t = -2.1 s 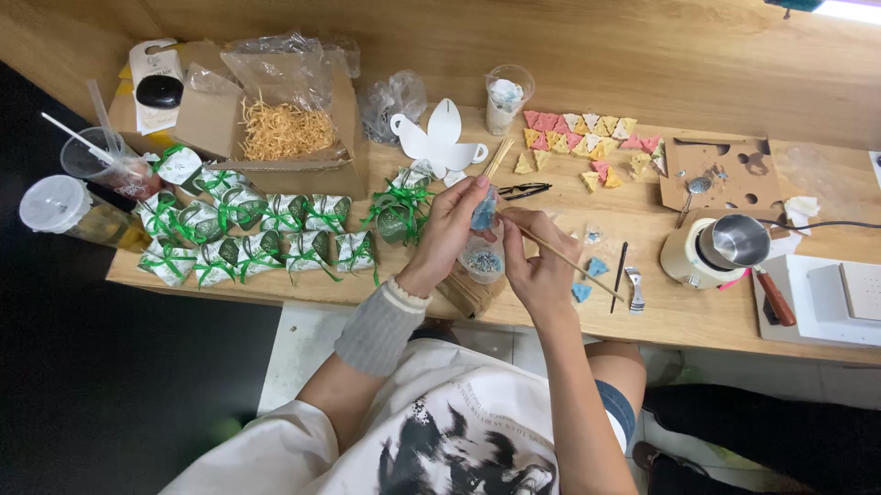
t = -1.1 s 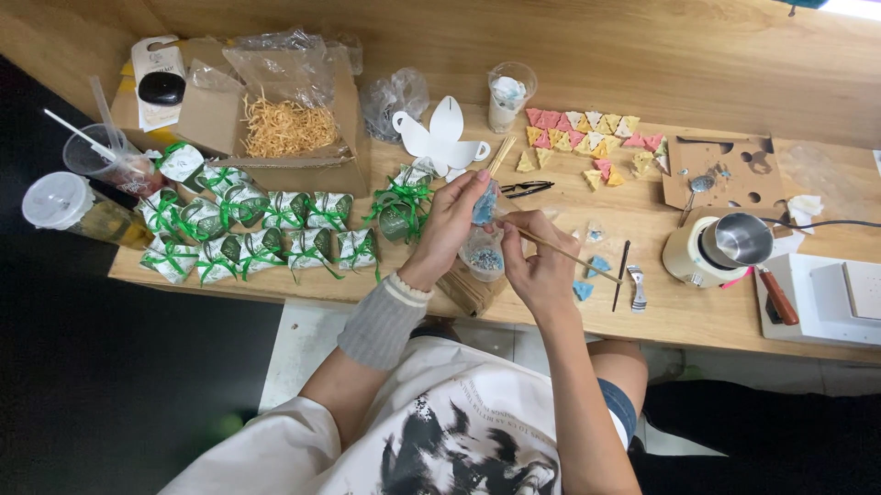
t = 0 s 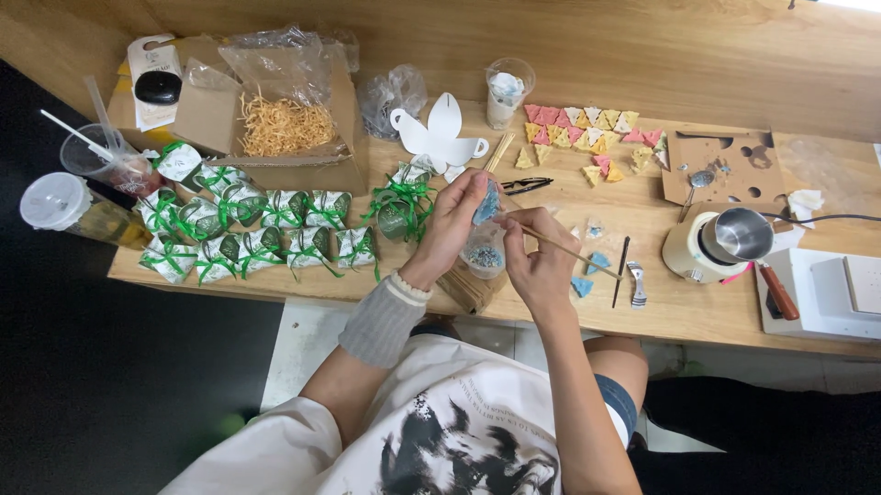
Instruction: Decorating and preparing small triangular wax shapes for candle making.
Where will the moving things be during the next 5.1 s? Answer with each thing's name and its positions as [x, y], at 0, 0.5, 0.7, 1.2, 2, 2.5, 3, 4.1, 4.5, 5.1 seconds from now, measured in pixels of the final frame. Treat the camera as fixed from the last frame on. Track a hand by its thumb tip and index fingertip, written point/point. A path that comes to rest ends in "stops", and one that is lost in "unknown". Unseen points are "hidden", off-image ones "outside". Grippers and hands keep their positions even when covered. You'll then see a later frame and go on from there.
wooden skewer: [559, 246] [562, 244] [563, 250] [568, 247] [566, 259] [590, 226] [573, 227] [576, 233] [559, 258] [548, 266]
right hand: [513, 221]/[509, 220] [513, 220]/[512, 218] [513, 221]/[512, 220] [516, 219]/[515, 220] [508, 226]/[507, 228] [520, 203]/[519, 206] [512, 202]/[511, 203] [512, 206]/[513, 208] [503, 223]/[504, 222] [505, 219]/[505, 219]

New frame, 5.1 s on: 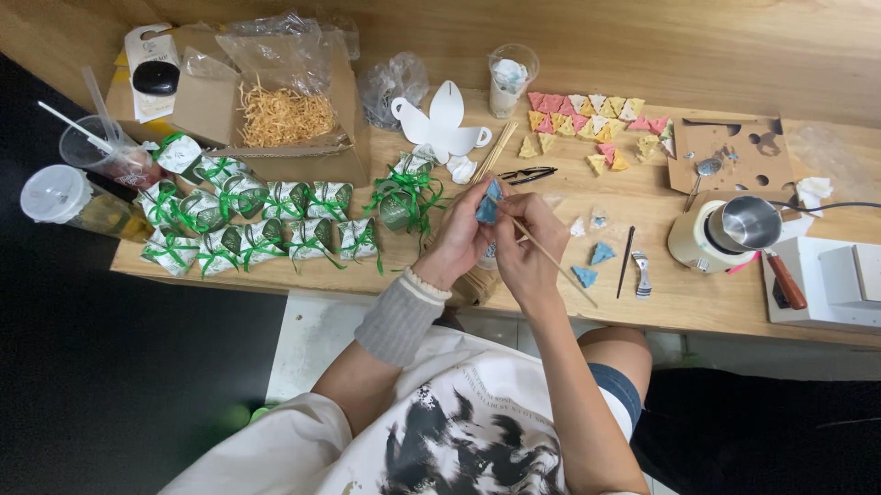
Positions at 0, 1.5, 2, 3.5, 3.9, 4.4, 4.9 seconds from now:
blue triangular wax piece: [489, 205] [486, 204] [486, 205] [492, 218] [495, 214] [495, 222] [497, 224]
wooden skewer: [551, 258] [554, 253] [557, 251] [556, 224] stops
small flat silver-handled brush: [641, 274] [641, 274] [641, 274] [641, 264] [653, 271] [551, 217] [559, 218]
left hand: [483, 177]/[499, 192] [481, 176]/[495, 196] [483, 175]/[497, 193] [502, 237]/[502, 197] [502, 231]/[505, 191] [507, 246]/[492, 173] [510, 245]/[496, 173]
right hand: [506, 211]/[506, 211] [499, 221]/[498, 219] [503, 217]/[503, 217] [633, 271]/[656, 267] [645, 281]/[655, 284] [601, 232]/[590, 238] [595, 234]/[577, 243]

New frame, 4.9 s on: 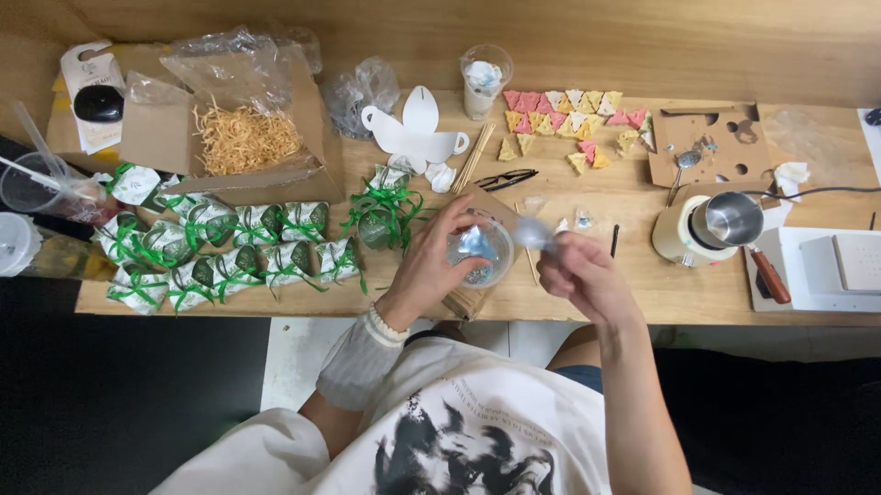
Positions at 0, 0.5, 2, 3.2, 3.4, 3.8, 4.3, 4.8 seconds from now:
blue triangular wax piece: [474, 245] [465, 243] [465, 242] [470, 235] [457, 228] [446, 220] [458, 230] [476, 227]
small flat silver-handled brush: [537, 237] [506, 246] [534, 248] [586, 238] [661, 238] [666, 267] stops
thin black brush: [614, 243] [614, 243] [614, 243] [614, 243] [614, 243] [614, 243] [621, 252] [647, 223]
left hand: [488, 265]/[469, 192] [484, 266]/[471, 193] [477, 262]/[469, 194] [484, 252]/[460, 188] [463, 239]/[447, 197] [443, 225]/[444, 200] [436, 214]/[469, 228] [466, 193]/[470, 242]
right hand: [575, 251]/[557, 259] [543, 240]/[541, 255] [571, 232]/[559, 248] [591, 224]/[584, 254] [672, 247]/[658, 261] [648, 284]/[666, 284] [610, 276]/[632, 266] [622, 244]/[604, 234]

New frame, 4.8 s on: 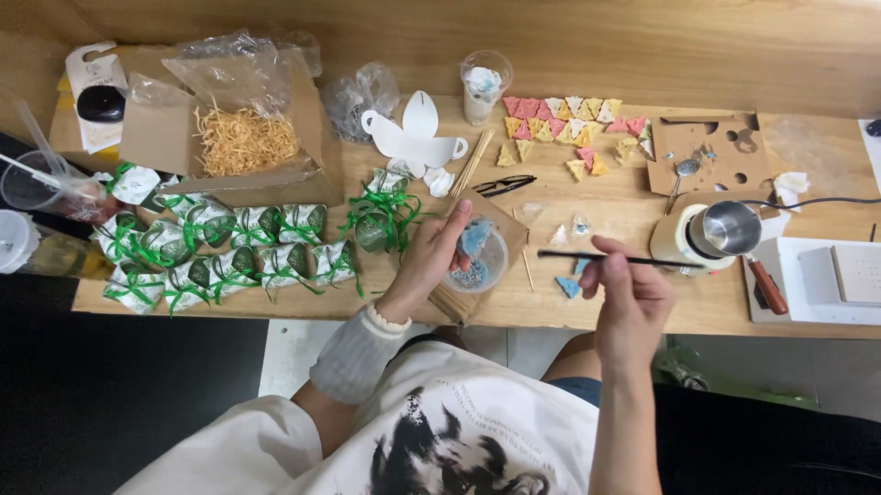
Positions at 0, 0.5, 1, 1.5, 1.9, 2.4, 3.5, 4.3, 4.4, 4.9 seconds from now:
blue triangular wax piece: [474, 239] [471, 243] [470, 244] [481, 227] [487, 224] [486, 225] stops
thin black brush: [619, 258] [542, 258] [551, 250] [551, 265] [553, 271] [563, 267] [564, 259] [547, 274] [540, 276] [542, 262]
left hand: [463, 206]/[467, 254] [479, 211]/[469, 239] [474, 207]/[469, 241] [476, 212]/[480, 219] [481, 218]/[483, 210] [478, 219]/[483, 211] [467, 209]/[487, 211] [464, 204]/[489, 206] [466, 204]/[491, 208] [472, 212]/[491, 217]
right hand: [619, 258]/[601, 248] [522, 249]/[514, 239] [534, 242]/[523, 239] [528, 253]/[519, 255] [527, 254]/[520, 255] [533, 247]/[524, 251] [540, 246]/[532, 238] [522, 256]/[515, 252] [515, 256]/[509, 250] [519, 241]/[514, 243]

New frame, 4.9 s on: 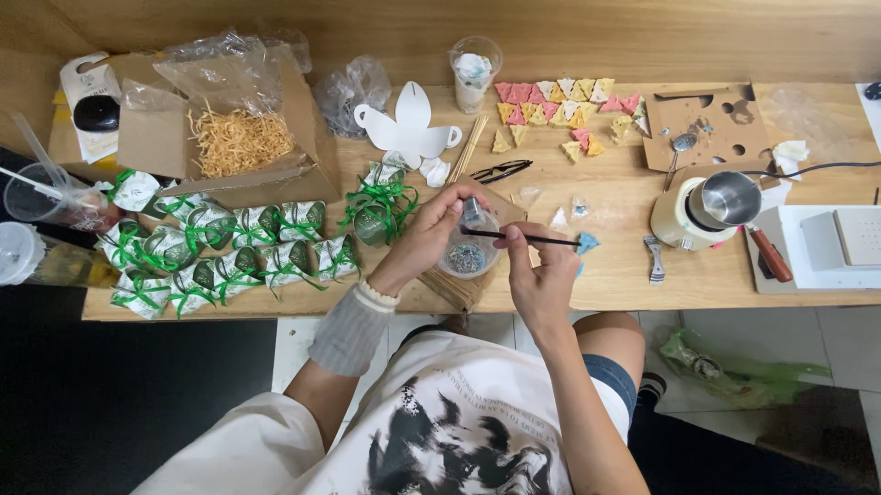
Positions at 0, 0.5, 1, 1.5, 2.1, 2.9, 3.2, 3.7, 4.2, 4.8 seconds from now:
thin black brush: [519, 237] [535, 232] [535, 227] [523, 235] [528, 243] [534, 232] [520, 237] [539, 228] [535, 231] [541, 227]
right hand: [509, 227]/[505, 229] [527, 218]/[519, 225] [527, 216]/[515, 222] [515, 225]/[508, 227] [510, 236]/[508, 236] [529, 220]/[519, 227] [513, 228]/[509, 227] [531, 220]/[519, 225] stops

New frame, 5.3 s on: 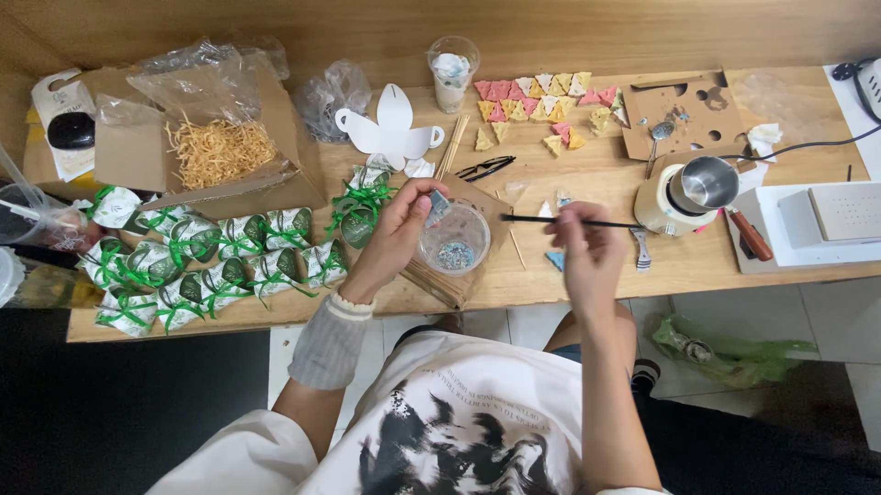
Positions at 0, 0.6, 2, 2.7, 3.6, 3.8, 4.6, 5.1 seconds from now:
blue triangular wax piece: [436, 208] [435, 215] [454, 228] [454, 231] [443, 225] stops
thin black brush: [571, 221] [578, 273] [586, 253] stops
left hand: [430, 197]/[445, 195] [412, 204]/[431, 195] [450, 221]/[456, 224] [447, 225]/[452, 226] [442, 223]/[443, 225] [441, 220]/[448, 220] stops
right hand: [564, 213]/[559, 212] [584, 240]/[591, 218] [468, 219]/[460, 206] [469, 221]/[468, 205] [454, 237]/[457, 225] stops

